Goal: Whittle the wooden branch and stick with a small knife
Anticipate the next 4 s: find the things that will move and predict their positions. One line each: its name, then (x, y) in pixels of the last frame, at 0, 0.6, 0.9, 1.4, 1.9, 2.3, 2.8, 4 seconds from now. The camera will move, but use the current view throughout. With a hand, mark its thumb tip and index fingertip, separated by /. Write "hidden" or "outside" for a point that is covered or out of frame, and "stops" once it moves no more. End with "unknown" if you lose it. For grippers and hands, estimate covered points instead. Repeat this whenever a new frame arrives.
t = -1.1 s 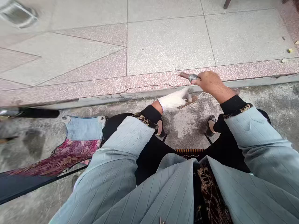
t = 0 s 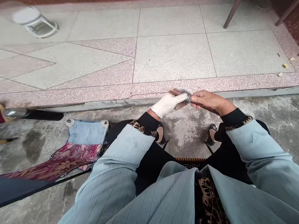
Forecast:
forked wooden branch with grey wrapping: (193, 98) (196, 105) (197, 108) (200, 98) (196, 103) (204, 98) (201, 121) (206, 105)
short reddish-brown wooden stick: (178, 94) (187, 127) (178, 108) (184, 113) (188, 127) (192, 140) (187, 144) (183, 142)
left hand: (192, 95)/(191, 97) (187, 119)/(189, 119) (187, 109)/(191, 105) (190, 98)/(189, 106) unknown

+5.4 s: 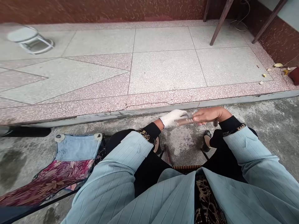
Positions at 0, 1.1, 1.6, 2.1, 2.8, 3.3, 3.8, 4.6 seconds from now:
forked wooden branch with grey wrapping: (197, 119) (198, 119) (200, 105) (201, 110) (201, 105) (200, 110) (200, 116) (200, 123)
short reddish-brown wooden stick: (168, 154) (166, 154) (166, 154) (169, 152) (174, 150) (172, 153) (175, 148) (173, 142)
right hand: (191, 121)/(200, 125) (193, 120)/(202, 123) (194, 105)/(199, 110) (198, 109)/(204, 115) (193, 102)/(198, 108) (196, 109)/(202, 115) unknown

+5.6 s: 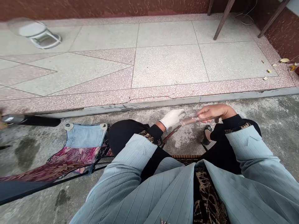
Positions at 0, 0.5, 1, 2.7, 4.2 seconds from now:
forked wooden branch with grey wrapping: (201, 118) (200, 104) (201, 115) (198, 109) (199, 114)
short reddish-brown wooden stick: (172, 133) (168, 134) (174, 137) (176, 138) (174, 142)
left hand: (184, 114)/(184, 116) (187, 115)/(188, 120) (185, 113)/(184, 117) (193, 121)/(188, 125) (187, 116)/(186, 119)
right hand: (197, 118)/(204, 122) (193, 100)/(197, 106) (199, 115)/(203, 119) (189, 109)/(197, 113) (195, 113)/(201, 118)

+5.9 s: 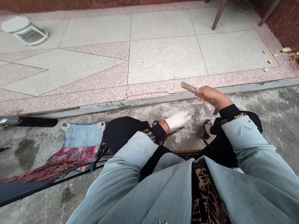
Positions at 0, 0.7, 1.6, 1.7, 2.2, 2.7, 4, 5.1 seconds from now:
forked wooden branch with grey wrapping: (200, 94) (200, 116) (198, 113) (197, 119) (201, 93) (200, 112) (196, 119) (196, 121)
short reddish-brown wooden stick: (174, 131) (175, 137) (174, 137) (174, 137) (175, 135) (174, 136) (173, 133) (175, 137)
left hand: (190, 115)/(187, 119) (178, 102)/(176, 105) (183, 109)/(182, 111) (183, 108)/(180, 110) (189, 114)/(185, 118) (182, 106)/(182, 109) (181, 105)/(178, 107) (180, 103)/(180, 106)
right hand: (193, 90)/(195, 97) (193, 119)/(204, 118) (191, 116)/(201, 117) (191, 119)/(201, 120) (194, 87)/(197, 95) (197, 111)/(203, 115) (190, 120)/(199, 122) (192, 122)/(201, 122)

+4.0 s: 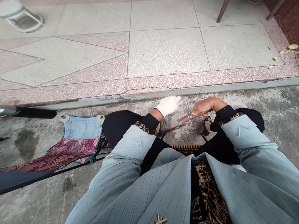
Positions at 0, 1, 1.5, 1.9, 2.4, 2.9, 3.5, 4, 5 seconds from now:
forked wooden branch with grey wrapping: (196, 115) (197, 117) (198, 100) (196, 105) (200, 100) (199, 100) (199, 92) (200, 90) (205, 84)
left hand: (181, 101)/(179, 103) (181, 98)/(180, 102) (187, 110)/(184, 114) (189, 112)/(189, 114) (188, 109)/(185, 111) (188, 107)/(186, 108) (188, 105)/(186, 110) (186, 104)/(185, 107) (187, 108)/(183, 112)
right hand: (190, 116)/(199, 118) (192, 118)/(201, 118) (188, 99)/(197, 103) (192, 104)/(197, 109) (191, 101)/(199, 104) (196, 99)/(200, 105) (192, 86)/(196, 94) (198, 86)/(200, 94) (201, 79)/(202, 87)

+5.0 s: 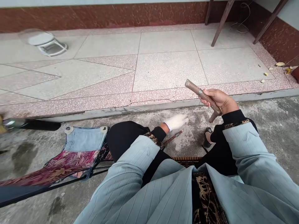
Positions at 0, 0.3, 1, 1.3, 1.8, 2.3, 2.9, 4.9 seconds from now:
forked wooden branch with grey wrapping: (204, 96) (199, 123) (197, 98) (194, 102) (194, 100) (192, 103) (195, 116) (198, 116)
left hand: (188, 119)/(185, 123) (182, 110)/(180, 115) (188, 115)/(183, 121) (180, 110)/(177, 114) (184, 108)/(179, 113) (185, 114)/(182, 118) (182, 119)/(180, 121) unknown
right hand: (199, 92)/(201, 99) (195, 124)/(203, 126) (191, 92)/(193, 99) (187, 98)/(192, 105) (187, 100)/(192, 104) (185, 98)/(189, 105) (191, 115)/(196, 119) (195, 114)/(199, 120)

